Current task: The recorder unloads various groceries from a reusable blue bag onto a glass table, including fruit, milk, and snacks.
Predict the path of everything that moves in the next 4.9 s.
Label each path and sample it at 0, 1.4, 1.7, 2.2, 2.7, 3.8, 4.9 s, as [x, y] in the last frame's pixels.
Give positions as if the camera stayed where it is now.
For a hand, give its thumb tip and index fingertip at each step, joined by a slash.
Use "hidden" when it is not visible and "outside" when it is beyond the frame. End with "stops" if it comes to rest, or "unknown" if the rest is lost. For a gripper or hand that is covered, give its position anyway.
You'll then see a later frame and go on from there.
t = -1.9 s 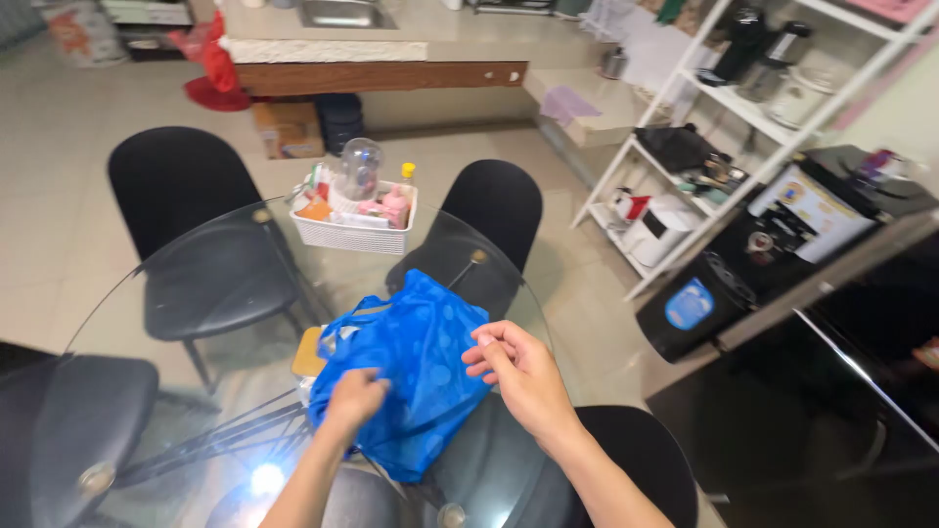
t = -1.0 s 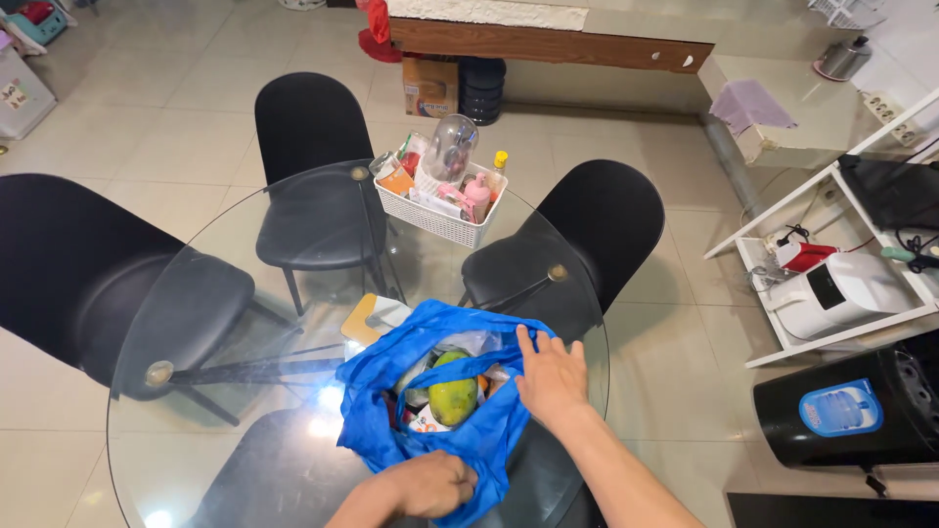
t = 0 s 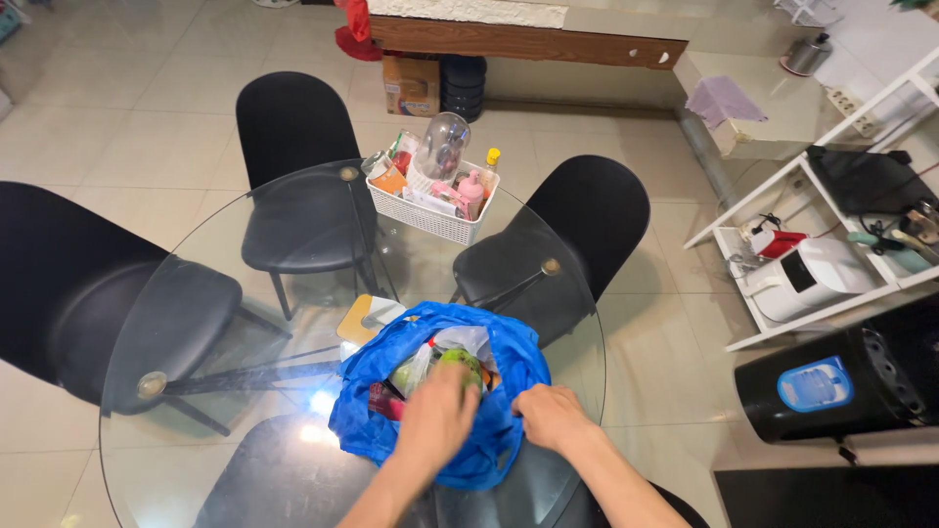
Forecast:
blue reusable bag: [440, 393] [423, 403] [424, 397] [438, 398] [446, 403] [443, 398] [440, 394]
green mango: [459, 373] [292, 360] [291, 382] [292, 386] [292, 403] stops
green fruit in clear plastic bag: [418, 367] [418, 367] [418, 367] [418, 367] [445, 355] [317, 331] [331, 326]
left hand: [478, 394]/[463, 380] [311, 376]/[263, 344] [304, 398]/[259, 368] [308, 396]/[263, 358] [431, 350]/[421, 340] [296, 307]/[309, 301] [453, 366]/[449, 342]
right hand: [531, 417]/[516, 410] [434, 416]/[426, 393] [433, 417]/[428, 392] [438, 391]/[441, 374] [470, 392]/[472, 369] [470, 393]/[470, 375] [489, 394]/[488, 364]

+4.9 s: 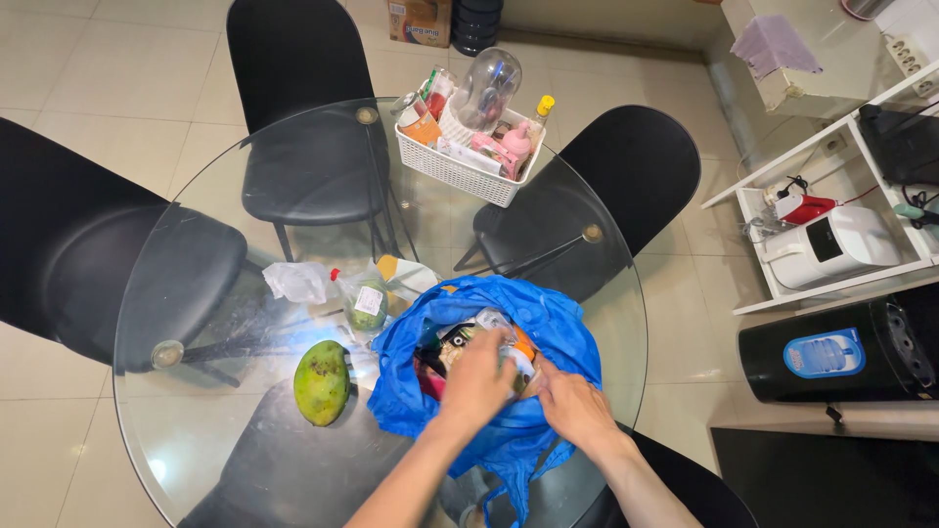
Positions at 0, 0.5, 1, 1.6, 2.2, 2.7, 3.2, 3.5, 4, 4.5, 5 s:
blue reusable bag: [487, 384] [491, 386] [492, 401] [487, 408] [473, 406] [466, 405] [465, 402] [477, 389] [483, 386] [489, 407] [489, 407]
milk bottle with orange cap: [514, 367] [511, 368] [497, 380] [339, 345] [210, 374] [228, 387] stops
black Perfetto cheese packet: [458, 342] [458, 342] [458, 342] [458, 342] [458, 342] [458, 342] [458, 342] [482, 346] [484, 350] [465, 381] [373, 464]
left hand: [511, 361]/[506, 333] [520, 397]/[500, 356] [516, 417]/[479, 349] [361, 364]/[261, 307] [228, 379]/[113, 367] [245, 395]/[130, 377] [252, 371]/[168, 355] [466, 381]/[467, 358] [479, 336]/[466, 310] [442, 363]/[444, 364] [301, 509]/[297, 471]
right hand: [544, 388]/[540, 353] [552, 393]/[552, 347] [545, 402]/[538, 340] [537, 423]/[529, 351] [526, 425]/[524, 367] [519, 430]/[520, 371] [496, 412]/[494, 370] [505, 398]/[502, 360] [528, 365]/[530, 314] [499, 348]/[498, 332] [420, 421]/[412, 427]

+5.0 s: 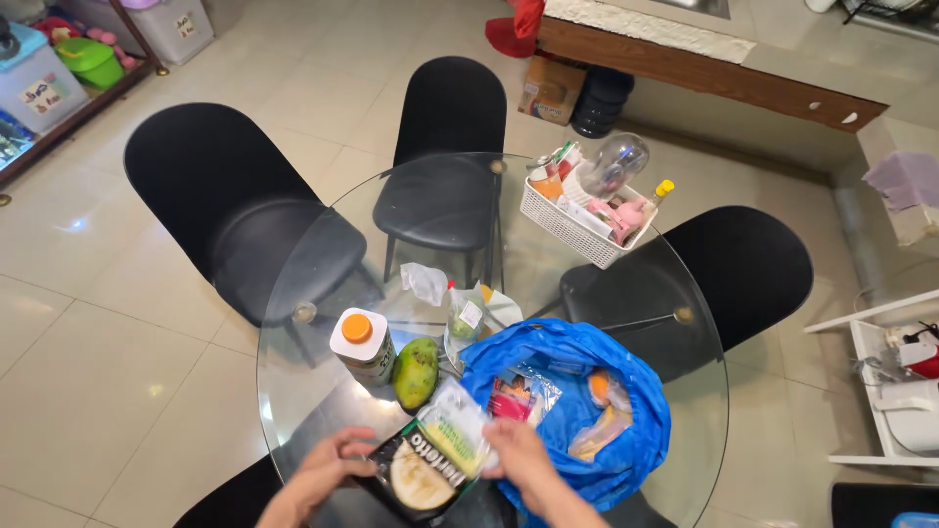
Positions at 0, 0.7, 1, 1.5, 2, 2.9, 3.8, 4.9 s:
blue reusable bag: [565, 411] [553, 423] [562, 412] [586, 415] [586, 428] [591, 437] [610, 415] [649, 444]
black Perfetto cheese packet: [433, 458] [385, 467] stops
bananas in clear plastic bag: [602, 430] [602, 430] [602, 430] [633, 422] [591, 416] [564, 348] [486, 358] [470, 359]
left hand: [372, 469]/[373, 438] [556, 425]/[557, 417] [591, 456]/[580, 435] [626, 432]/[620, 421] [562, 405]/[557, 410] [549, 332]/[548, 319] [477, 348]/[473, 342] [563, 413]/[564, 349]
right hand: [487, 431]/[478, 434] [616, 425]/[599, 408] [642, 471]/[622, 440] [652, 459]/[655, 442] [640, 463]/[635, 421] [648, 448]/[687, 403] [782, 418]/[786, 403] outside/[674, 519]

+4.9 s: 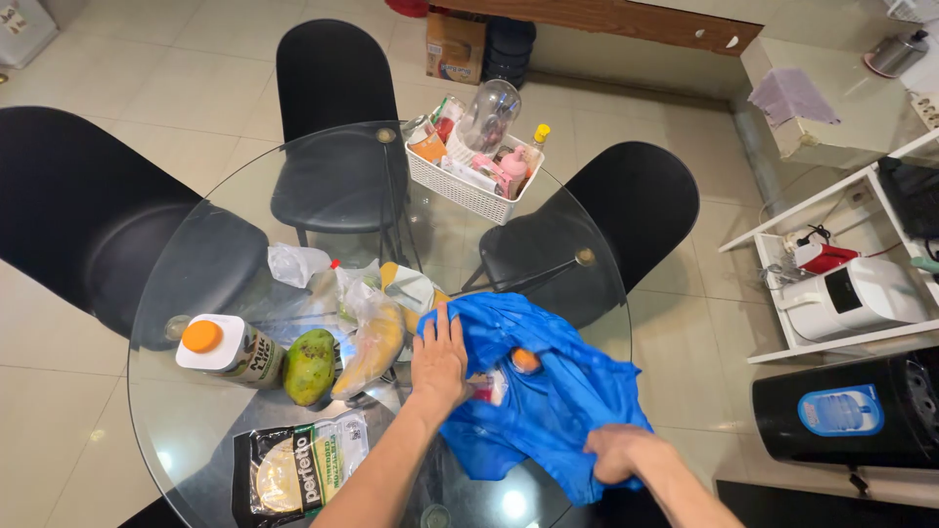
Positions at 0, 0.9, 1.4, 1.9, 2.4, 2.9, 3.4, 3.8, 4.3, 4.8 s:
blue reusable bag: [531, 393] [509, 370] [507, 372] [518, 377] [512, 387] [495, 397] [520, 408] [530, 376] [528, 383] [526, 396]
oranges in clear plastic bag: [524, 361] [523, 331] [527, 332] [541, 352] [529, 369] [525, 372] [441, 347] [375, 431] [378, 410] [382, 392]
left hand: [461, 379]/[453, 315] [466, 345]/[465, 300] [444, 352]/[450, 302] [455, 379]/[455, 323] [463, 415]/[454, 341] [454, 466]/[423, 380] [502, 494]/[479, 402] [504, 500]/[494, 436] [484, 431]/[481, 421] [449, 398]/[443, 355]
right hand: [603, 467]/[585, 453] [523, 341]/[527, 316] [525, 372]/[544, 307] [565, 387]/[571, 360] [551, 392]/[546, 366] [549, 363]/[543, 335] [480, 325]/[456, 291] [387, 392]/[370, 367] [385, 374]/[383, 358] [470, 344]/[472, 330]

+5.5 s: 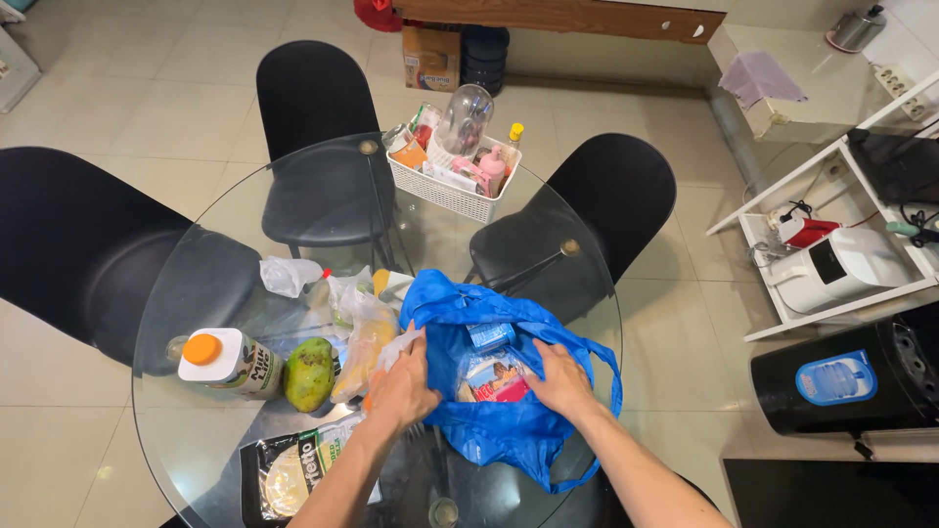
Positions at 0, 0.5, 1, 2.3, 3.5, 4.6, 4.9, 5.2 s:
blue reusable bag: [502, 374] [506, 371] [508, 384] [517, 371] [500, 400] [512, 376] [507, 395] [507, 402]
blue Greek yogurt tub: [490, 334] [480, 331] [486, 353] [407, 295] [422, 306] stops
red and blue cheese packet: [497, 380] [497, 380] [497, 380] [497, 380] [490, 409] [341, 449] stops
tortillas in clear wrapper: [472, 387] [472, 387] [472, 387] [472, 387] [472, 387] [472, 387] [479, 404] [495, 403]
left hand: [434, 395]/[416, 324] [446, 405]/[430, 330] [482, 410]/[439, 332] [487, 440]/[493, 421] [415, 435]/[416, 364] [469, 436]/[447, 393] [447, 446]/[433, 382] [434, 437]/[411, 364]
right hand: [527, 378]/[540, 337] [463, 355]/[487, 309] [506, 394]/[479, 363] [412, 324]/[402, 265] [515, 428]/[495, 388] [357, 417]/[354, 401] [497, 382]/[499, 366] [522, 398]/[526, 358]

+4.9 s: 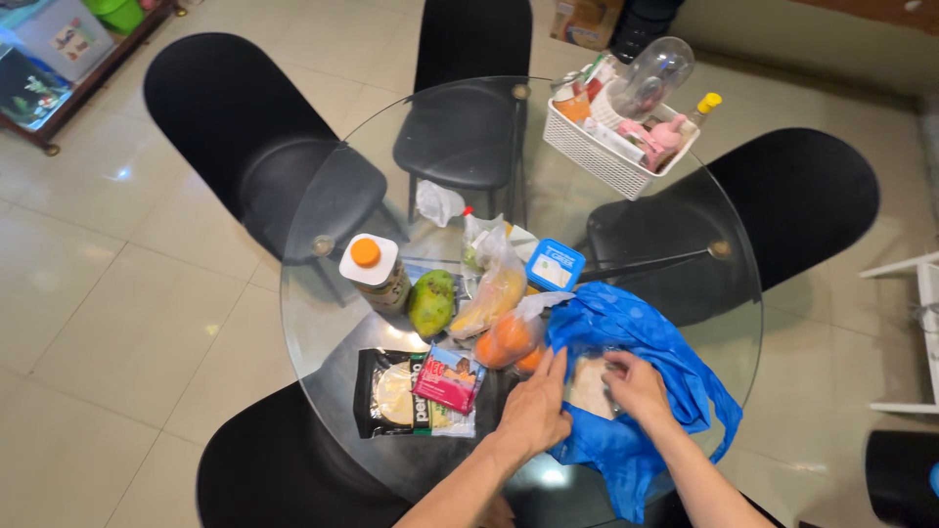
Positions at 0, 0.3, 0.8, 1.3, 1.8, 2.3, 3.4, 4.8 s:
blue reusable bag: [638, 389] [640, 397] [633, 387] [636, 399] [623, 413] [650, 413] [845, 437] [887, 397]
tortillas in clear wrapper: [593, 386] [606, 391] [594, 388] [776, 266] [658, 258] [654, 270] stops
left hand: [560, 416]/[558, 349] [553, 403]/[545, 325] [549, 402]/[545, 324] [556, 423]/[563, 339] [561, 446]/[562, 350] [679, 502]/[700, 408] [710, 407]/[722, 388] [672, 338]/[699, 306]
right hand: [609, 370]/[613, 355] [630, 395]/[644, 356] [622, 378]/[622, 368] [900, 262]/[869, 246] [726, 252]/[693, 244] [673, 329]/[664, 307] outside outside

